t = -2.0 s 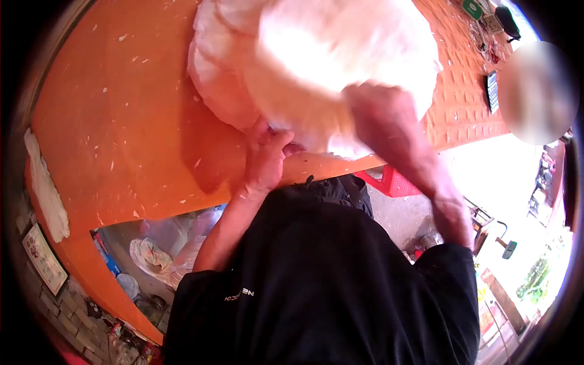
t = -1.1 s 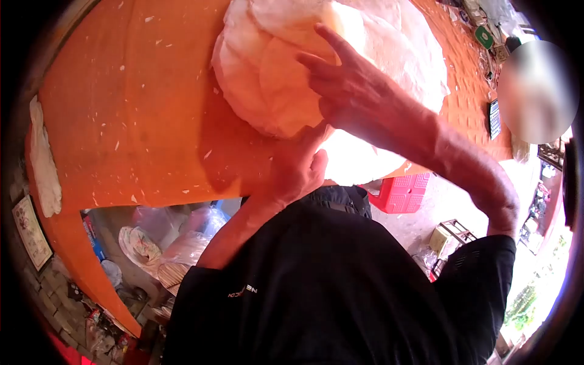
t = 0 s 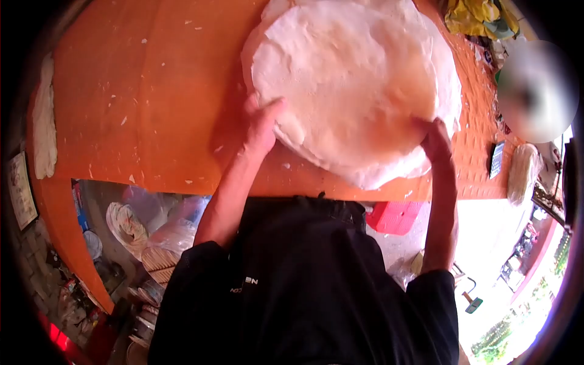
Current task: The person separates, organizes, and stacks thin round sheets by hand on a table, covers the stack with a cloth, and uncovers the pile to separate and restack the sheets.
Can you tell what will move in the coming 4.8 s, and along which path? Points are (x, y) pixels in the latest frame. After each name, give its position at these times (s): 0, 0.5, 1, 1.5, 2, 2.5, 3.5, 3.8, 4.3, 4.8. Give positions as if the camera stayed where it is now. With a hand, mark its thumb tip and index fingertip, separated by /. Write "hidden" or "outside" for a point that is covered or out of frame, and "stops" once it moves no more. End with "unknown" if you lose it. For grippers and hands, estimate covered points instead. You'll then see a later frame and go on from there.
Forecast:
thin round white sheet: (342, 84) (327, 81) (172, 108) stops
thin round white sheet: hidden hidden (363, 39) (365, 33) (395, 83) (402, 103) (394, 94) (398, 95) (423, 102) (468, 124)
left hand: (283, 97)/(277, 81) (246, 93)/(240, 74) (133, 159)/(132, 153) (220, 130)/(219, 120) (320, 104)/(350, 102) (335, 103)/(359, 92) (359, 114)/(364, 103) (359, 120)/(365, 126) (343, 129)/(349, 131) (315, 127)/(320, 121)
right hand: (414, 112)/(407, 111) (421, 66)/(417, 56) (288, 113)/(292, 94) (422, 62)/(415, 71) (466, 111)/(456, 113) (379, 158)/(400, 125) (381, 142)/(377, 143) (374, 145)/(382, 131) (453, 112)/(451, 108) (537, 116)/(536, 109)

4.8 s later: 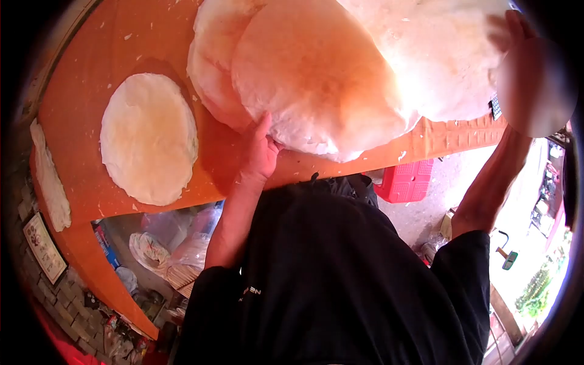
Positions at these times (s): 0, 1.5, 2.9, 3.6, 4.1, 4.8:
thin round white sheet: (433, 55) (319, 65) (310, 73) (343, 44) (306, 89) (295, 100)
thin round white sheet: (315, 75) (284, 120) (286, 127) (308, 100) hidden hidden
left hand: (266, 113)/(275, 105) (273, 140)/(280, 138) (297, 134)/(295, 125) (274, 140)/(275, 127) (256, 139)/(271, 124) (244, 138)/(241, 118)

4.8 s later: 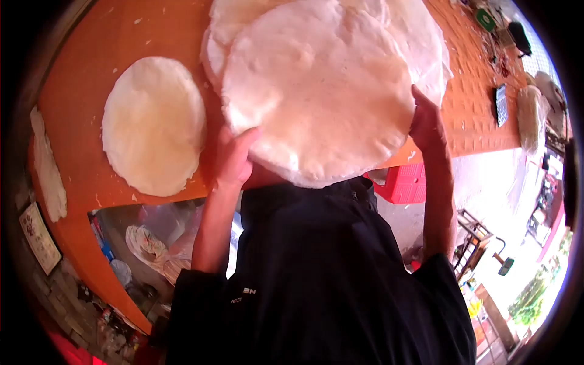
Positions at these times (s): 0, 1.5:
thin round white sheet: (317, 91) (156, 127)
left hand: (259, 127)/(256, 107) (126, 183)/(125, 177)
right hand: (415, 87)/(394, 84) (388, 26)/(385, 30)

